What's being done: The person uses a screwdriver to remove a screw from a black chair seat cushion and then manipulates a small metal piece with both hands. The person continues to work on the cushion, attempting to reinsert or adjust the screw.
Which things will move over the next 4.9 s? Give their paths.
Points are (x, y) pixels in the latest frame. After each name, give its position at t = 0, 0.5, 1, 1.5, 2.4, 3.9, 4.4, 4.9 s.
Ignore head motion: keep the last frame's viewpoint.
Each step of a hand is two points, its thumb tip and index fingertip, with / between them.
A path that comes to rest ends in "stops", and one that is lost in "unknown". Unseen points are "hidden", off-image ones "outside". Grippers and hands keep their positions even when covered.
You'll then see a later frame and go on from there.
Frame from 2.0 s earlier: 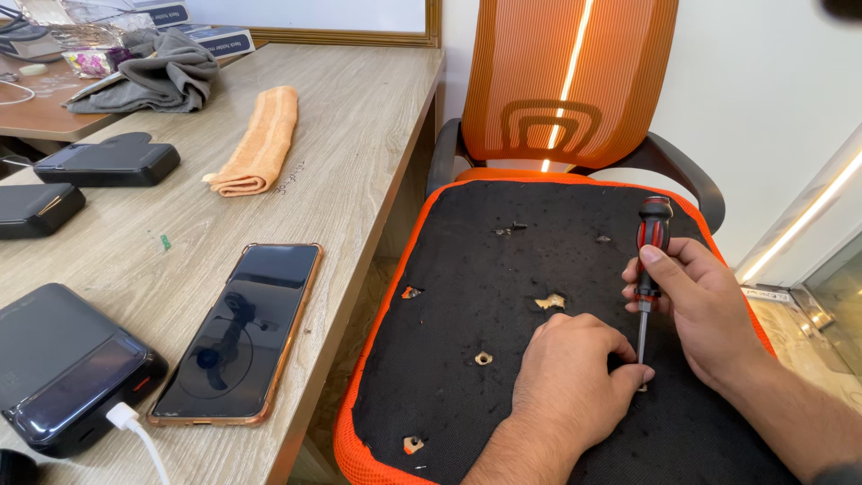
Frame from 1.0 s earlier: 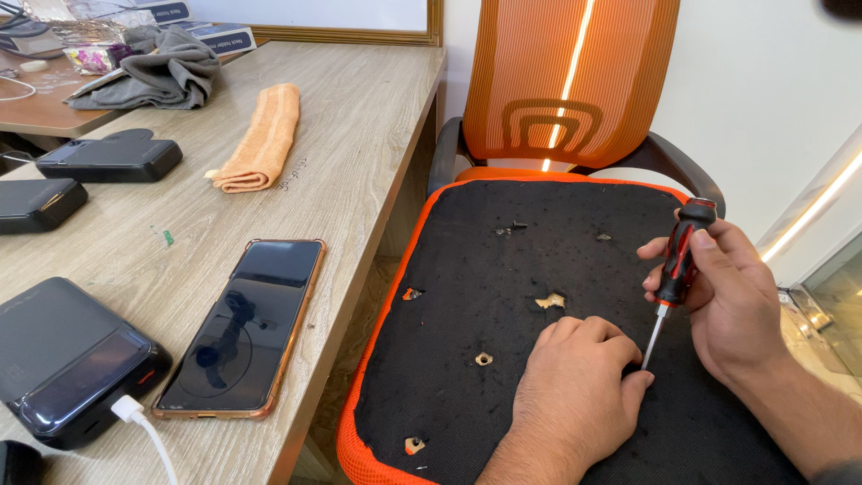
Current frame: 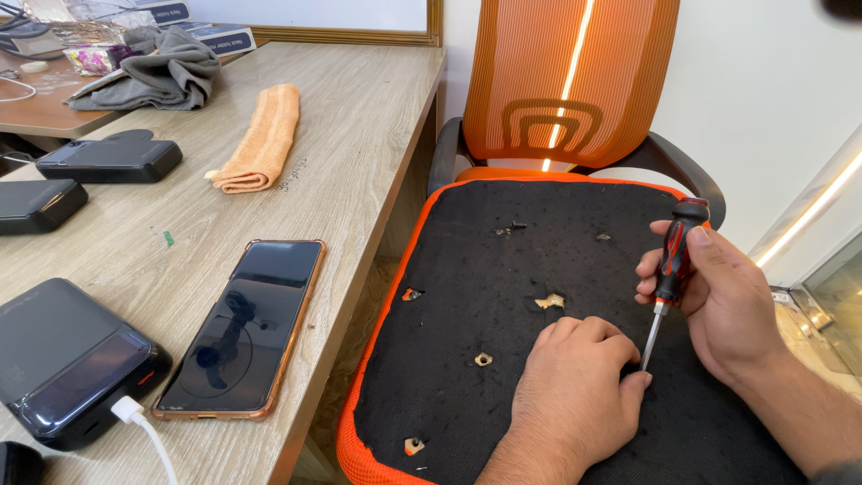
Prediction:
red and black screwdriver: (672, 272) (662, 269) (633, 263) (625, 261) (641, 255) (630, 260) stops
left hand: (646, 385)/(633, 371) (647, 381)/(632, 366) (656, 348)/(634, 349) (639, 336)/(632, 343) (643, 352)/(633, 348) (648, 348)/(634, 347) (652, 364)/(629, 356) (646, 355)/(636, 353)
right hand: (701, 230)/(658, 232) (676, 241)/(641, 241) (633, 270)/(625, 258) (622, 273)/(612, 278) (651, 256)/(626, 248) (624, 280)/(621, 267) (620, 285)/(621, 271) (615, 284)/(615, 261)

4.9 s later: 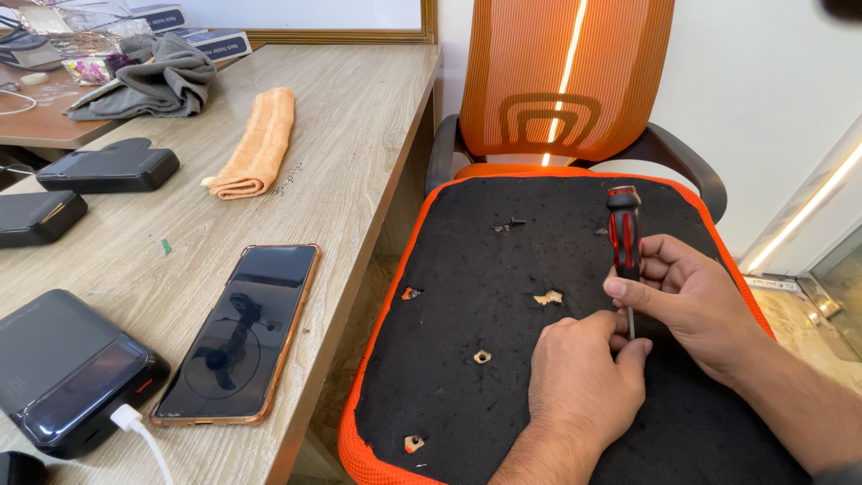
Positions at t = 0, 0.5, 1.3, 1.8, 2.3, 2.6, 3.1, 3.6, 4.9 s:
right hand: (611, 279)/(611, 256) (622, 281)/(606, 261) (616, 287)/(606, 273) (610, 277)/(610, 268) (620, 277)/(618, 268) (630, 276)/(612, 270) (621, 267)/(620, 264) stops

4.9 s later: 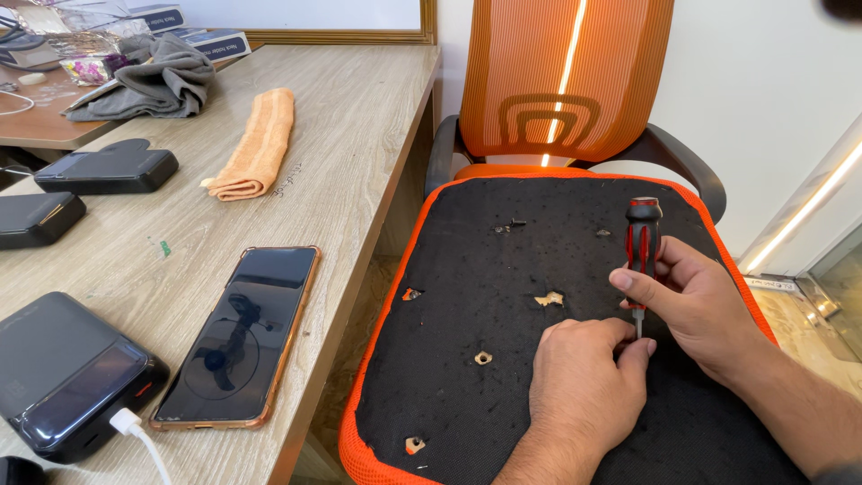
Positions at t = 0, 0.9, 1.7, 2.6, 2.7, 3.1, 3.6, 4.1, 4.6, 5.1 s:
red and black screwdriver: (641, 263) (633, 261) (639, 262) (629, 264) (626, 264) (627, 264) (633, 264) (622, 263) (631, 264) (622, 264)
right hand: (621, 272)/(622, 265) (632, 265)/(623, 270) (627, 272)/(618, 270) (637, 278)/(616, 282) (631, 284)/(613, 285) (628, 285)/(613, 279) (635, 280)/(617, 273) (628, 275)/(613, 279) (619, 274)/(617, 270) (631, 262)/(600, 265)

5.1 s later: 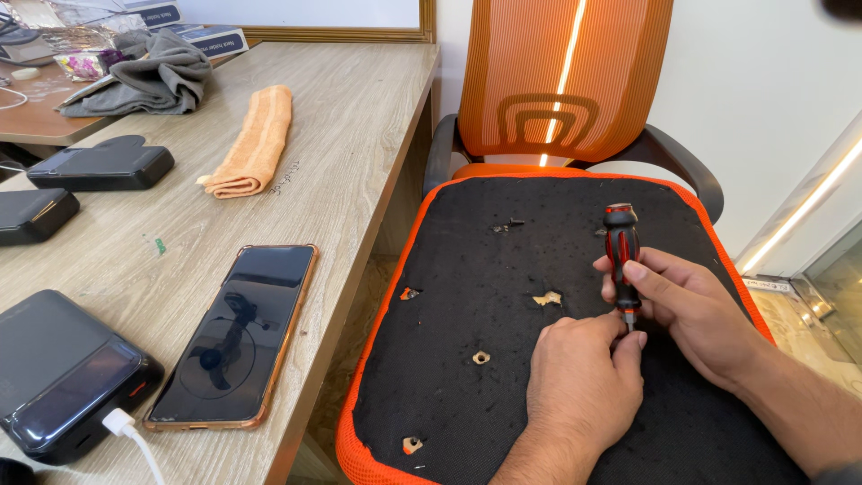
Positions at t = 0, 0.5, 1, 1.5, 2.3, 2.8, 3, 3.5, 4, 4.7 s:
red and black screwdriver: (624, 265) (624, 265) (628, 267) (676, 251) (672, 269) (670, 274) (663, 272) (638, 267) (635, 266) (630, 265)
left hand: (644, 337)/(631, 347) (645, 339)/(629, 358) (647, 338)/(629, 352) (653, 357)/(642, 350) (648, 380)/(644, 339) (640, 373)/(603, 310) stops
right hand: (632, 264)/(601, 266) (630, 275)/(610, 276) (618, 277)/(616, 271) (673, 239)/(663, 237) (669, 242)/(695, 200) (675, 233)/(691, 210) (694, 230)/(678, 203) (644, 249)/(629, 248) (630, 255)/(623, 258) (644, 254)/(610, 267)

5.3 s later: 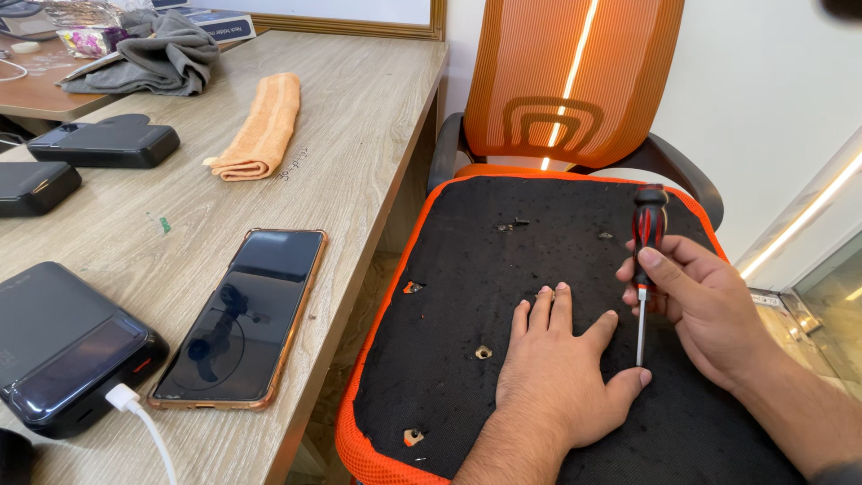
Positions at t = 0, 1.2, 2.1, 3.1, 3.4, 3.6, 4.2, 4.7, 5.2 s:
red and black screwdriver: (646, 261) (647, 268) (630, 269) (633, 267) (635, 266) (634, 267) (625, 268) (630, 267) (635, 266)
right hand: (653, 250)/(632, 250) (651, 248)/(622, 264) (638, 265)/(608, 265) (639, 276)/(617, 263) (630, 276)/(621, 267) (640, 274)/(612, 261) (631, 280)/(618, 263) stops

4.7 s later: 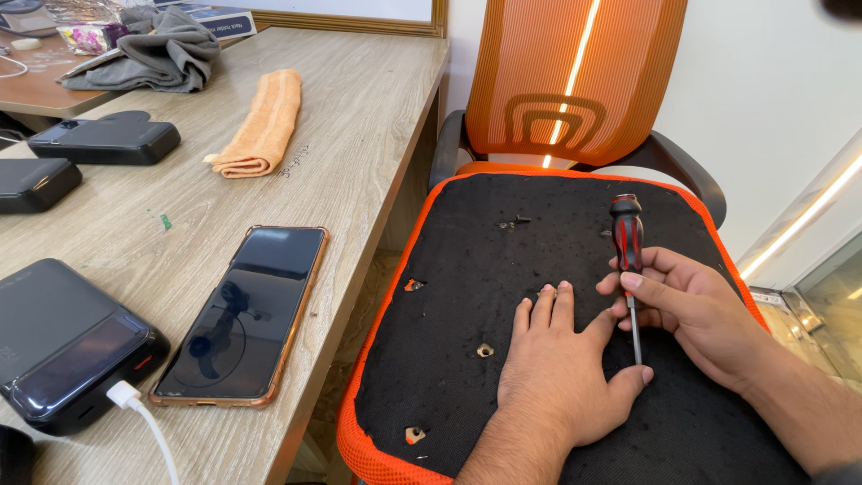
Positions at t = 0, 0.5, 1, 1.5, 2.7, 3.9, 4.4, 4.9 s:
right hand: (634, 275)/(618, 268) (633, 273)/(622, 267) (624, 277)/(620, 262) (622, 283)/(612, 265) (635, 267)/(613, 268) (624, 274)/(614, 283) stops

